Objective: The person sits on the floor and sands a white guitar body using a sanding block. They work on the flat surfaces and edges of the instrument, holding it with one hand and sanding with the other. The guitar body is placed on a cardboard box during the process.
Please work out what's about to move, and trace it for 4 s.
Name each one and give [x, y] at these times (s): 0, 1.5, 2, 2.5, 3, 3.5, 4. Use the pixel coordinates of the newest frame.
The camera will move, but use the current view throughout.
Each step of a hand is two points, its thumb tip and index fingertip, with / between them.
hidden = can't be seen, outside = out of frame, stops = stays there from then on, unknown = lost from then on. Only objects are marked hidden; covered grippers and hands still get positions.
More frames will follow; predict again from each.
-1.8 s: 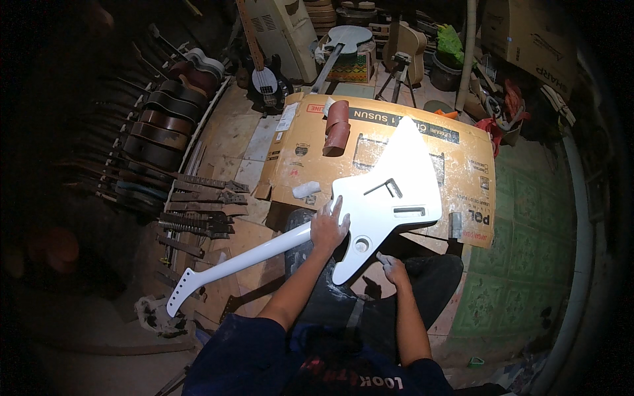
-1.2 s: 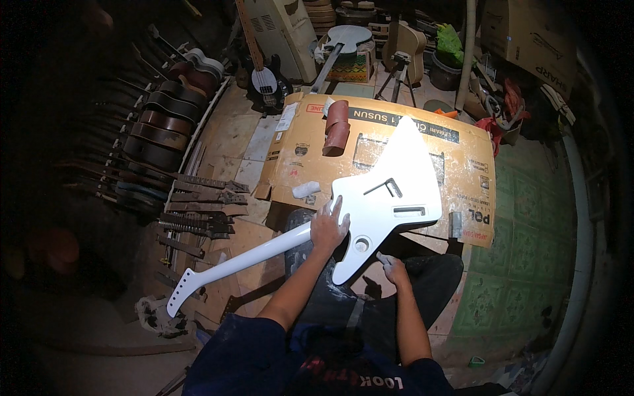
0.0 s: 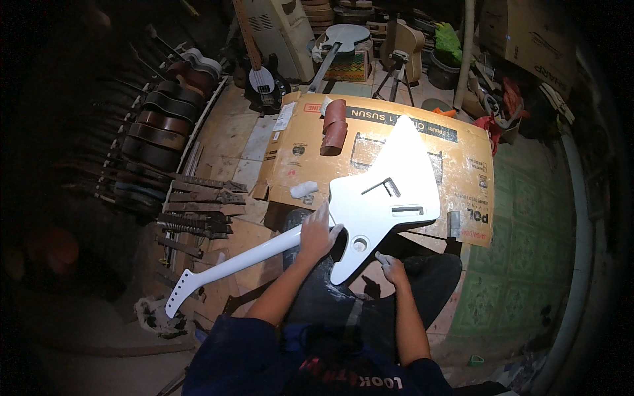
white electric guitar body with neck: [359, 207] [371, 189] [430, 197] [468, 228] [470, 212] [464, 202] [462, 201]
small folded sandpaper block: [380, 257] [364, 257] [394, 255] [427, 252] [440, 211] [437, 207] [433, 207]
left hand: [341, 226]/[326, 203] [158, 226]/[173, 237] [159, 318]/[157, 298] [185, 361]/[179, 341] [193, 369]/[189, 349] [184, 362]/[184, 342] [176, 366]/[180, 346]
right hand: [381, 259]/[380, 255] [373, 239]/[363, 236] [400, 242]/[388, 234] [426, 256]/[422, 253] [440, 228]/[438, 208] [443, 226]/[437, 203] [442, 226]/[433, 205]

